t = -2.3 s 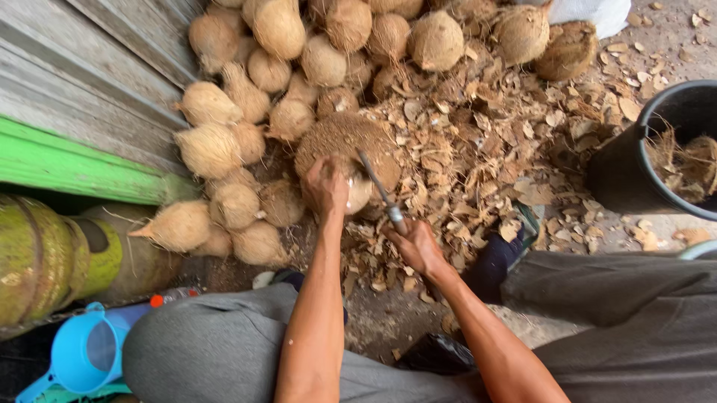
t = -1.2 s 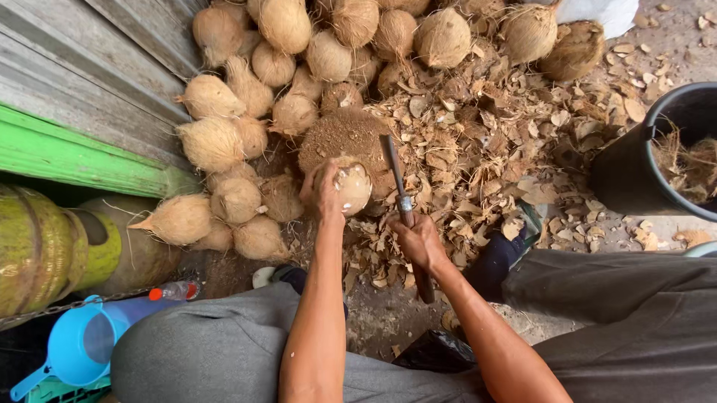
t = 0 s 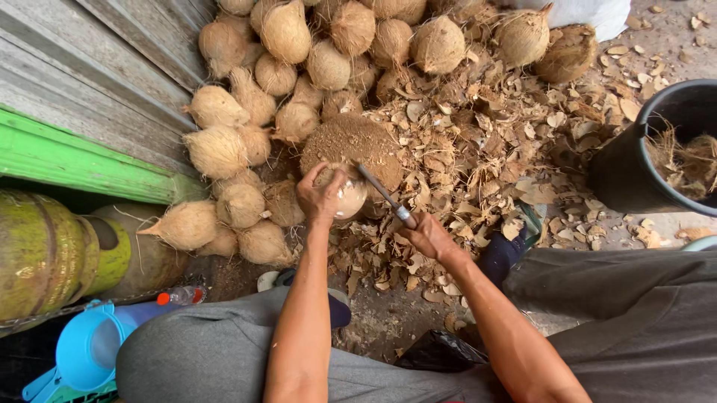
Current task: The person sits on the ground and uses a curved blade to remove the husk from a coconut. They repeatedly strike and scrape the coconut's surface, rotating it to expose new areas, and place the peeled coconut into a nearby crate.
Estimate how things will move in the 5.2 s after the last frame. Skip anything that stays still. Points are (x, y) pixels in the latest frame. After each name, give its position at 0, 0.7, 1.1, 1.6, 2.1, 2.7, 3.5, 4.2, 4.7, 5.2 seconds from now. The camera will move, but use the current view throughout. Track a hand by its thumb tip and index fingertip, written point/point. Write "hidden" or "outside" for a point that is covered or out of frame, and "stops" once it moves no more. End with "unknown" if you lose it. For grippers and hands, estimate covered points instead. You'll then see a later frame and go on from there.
partly peeled coconut: (341, 191) (354, 188) (352, 185) (354, 185) (350, 187) (345, 186) (347, 185) (347, 192) (345, 184) (348, 191)
wooden-handled machete: (402, 213) (413, 191) (413, 198) (409, 210) (410, 207) (402, 208) (400, 206) (403, 201) (404, 195) (399, 213)
left hand: (340, 168)/(327, 163) (348, 161)/(334, 162) (338, 162)/(341, 167) (343, 155)/(347, 171) (341, 158)/(335, 158) (333, 158)/(337, 164) (336, 153)/(332, 160) (343, 161)/(332, 161) (335, 159)/(338, 165) (328, 161)/(330, 162)
right hand: (397, 231)/(402, 238) (400, 215)/(410, 216) (399, 218)/(406, 233) (396, 214)/(400, 230) (395, 215)/(404, 230) (387, 222)/(402, 239) (387, 217)/(398, 233) (395, 222)/(402, 231) (395, 218)/(400, 227) (393, 237)/(400, 242)

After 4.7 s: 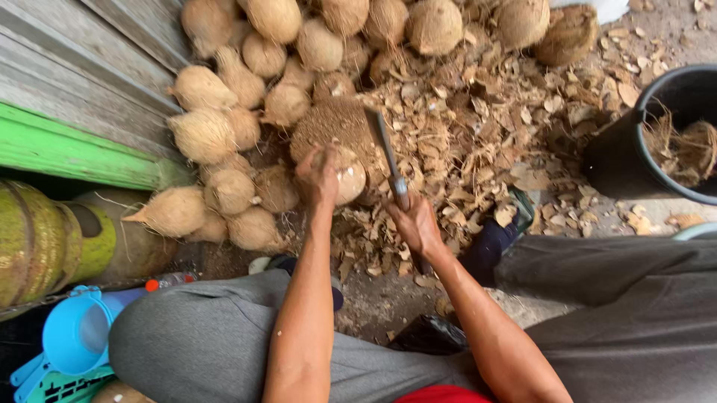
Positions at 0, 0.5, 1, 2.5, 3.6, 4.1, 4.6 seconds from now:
wooden-handled machete: (399, 187) (393, 205) (398, 191) (382, 206) (398, 197) (390, 201) (403, 190)
left hand: (329, 151)/(332, 157) (322, 152)/(324, 154) (323, 156)/(319, 165) (313, 160)/(315, 166) (329, 141)/(338, 158) (332, 139)/(342, 152) (337, 140)/(338, 156)
right hand: (389, 210)/(395, 220) (387, 230)/(394, 235) (382, 209)/(393, 223) (381, 230)/(381, 223) (387, 213)/(398, 229) (376, 212)/(397, 231) (388, 211)/(392, 221)

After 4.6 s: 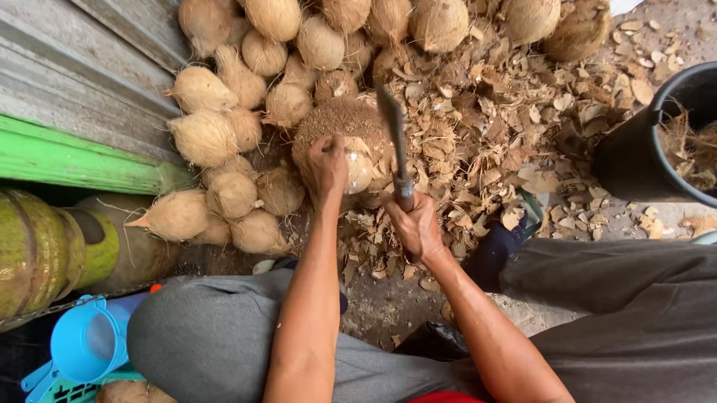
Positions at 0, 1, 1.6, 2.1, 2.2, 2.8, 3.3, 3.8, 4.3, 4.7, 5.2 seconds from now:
partly peeled coconut: (347, 166) (334, 183) (335, 185) (334, 181) (338, 183) (335, 177) (333, 179) (335, 187) (332, 182) (344, 180) (343, 179)
wooden-handled machete: (403, 188) (384, 204) (394, 204) (391, 190) (398, 194) (381, 200) (393, 195) (400, 203) (386, 201) stops
left hand: (337, 138)/(338, 155) (319, 153)/(324, 156) (322, 155)/(321, 158) (321, 152)/(319, 160) (321, 153)/(318, 158) (325, 153)/(318, 158) (311, 157)/(312, 163) (321, 154)/(317, 158) (318, 164)/(313, 165) (329, 150)/(327, 155) (333, 153)/(329, 157)
right hand: (388, 209)/(392, 220) (376, 225)/(385, 221) (378, 205)/(391, 227) (383, 213)/(388, 221) (382, 208)/(392, 223) (386, 220)/(388, 226) (382, 214)/(391, 223) (390, 212)/(400, 222) (386, 223)/(395, 228) (384, 213)/(390, 224) (384, 226)/(396, 238)

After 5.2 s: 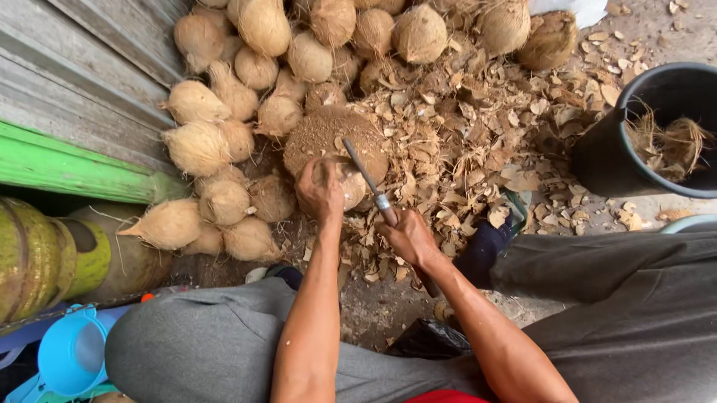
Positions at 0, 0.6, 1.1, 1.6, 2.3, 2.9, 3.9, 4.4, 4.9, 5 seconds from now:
wooden-handled machete: (382, 203) (401, 190) (397, 196) (396, 202) (385, 207) (407, 194) (390, 201) (394, 196) (397, 202) (402, 206)
left hand: (329, 158)/(325, 162) (337, 155)/(334, 157) (325, 158)/(325, 157) (319, 166)/(316, 163) (335, 167)/(314, 163) (325, 143)/(334, 158) (326, 152)/(336, 167) (324, 141)/(336, 155) (322, 165)/(327, 169) (320, 161)/(323, 171)
right hand: (381, 229)/(394, 241) (385, 206)/(398, 222) (388, 227)/(395, 233) (391, 223)/(394, 230) (377, 229)/(394, 238) (390, 215)/(396, 227) (383, 211)/(385, 222) (384, 208)/(390, 223) (388, 230)/(397, 237) (392, 224)/(394, 225)

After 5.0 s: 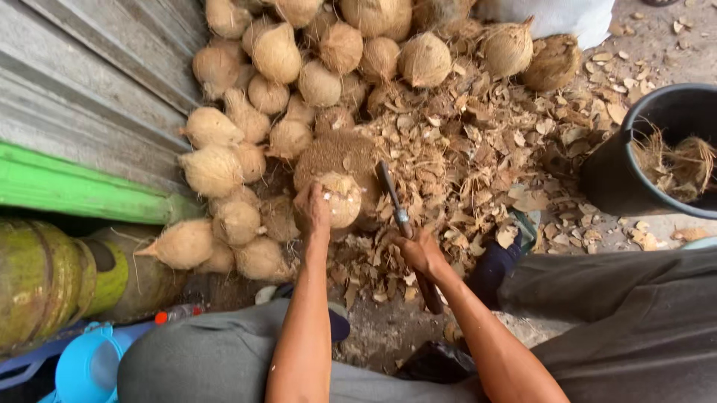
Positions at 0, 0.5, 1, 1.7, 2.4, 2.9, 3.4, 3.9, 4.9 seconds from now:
wooden-handled machete: (401, 216) (393, 223) (392, 221) (385, 220) (394, 220) (392, 219) (392, 217) (390, 222) (382, 207)
left hand: (321, 175)/(325, 183) (326, 171)/(332, 180) (325, 172)/(329, 179) (320, 175)/(323, 180) (326, 174)/(336, 179) (328, 172)/(331, 180) (305, 180)/(309, 184) (319, 178)/(322, 184) (324, 177)/(305, 184)
right hand: (391, 234)/(394, 234) (380, 231)/(392, 246) (385, 237)/(389, 245) (379, 231)/(375, 231) (383, 228)/(390, 242) (386, 239)/(389, 248) (381, 232)/(398, 244) (377, 225)/(388, 241) (372, 230)/(385, 243)

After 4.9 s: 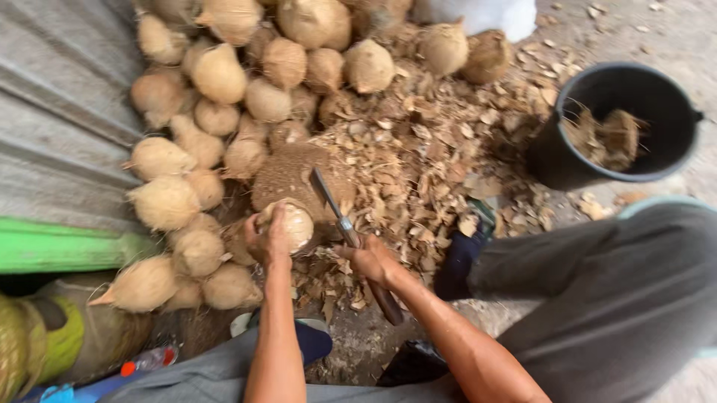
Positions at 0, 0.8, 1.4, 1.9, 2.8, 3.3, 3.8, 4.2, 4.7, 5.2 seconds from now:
partly peeled coconut: (288, 226) (306, 227) (307, 224) (306, 238) (311, 226) (312, 230) (310, 228) (311, 230) (307, 224) (304, 219)
wooden-handled machete: (345, 226) (356, 245) (349, 241) (348, 250) (354, 239) (356, 241) (354, 241) (355, 240) (353, 237) (348, 223)
left hand: (282, 203)/(264, 212) (297, 210)/(285, 215) (298, 213)/(282, 218) (301, 219)/(275, 221) (306, 208)/(286, 209) (307, 210)/(286, 210) (307, 211)/(286, 212) (308, 209)/(287, 209) (312, 209)/(283, 191) (303, 197)/(299, 201)
right hand: (338, 251)/(353, 262) (346, 261)/(353, 267) (345, 259)/(354, 261) (346, 268)/(348, 278) (353, 258)/(354, 263) (350, 259)/(354, 260) (363, 252)/(353, 252) (356, 253)/(352, 258) (347, 250)/(353, 260) (339, 239)/(356, 247)

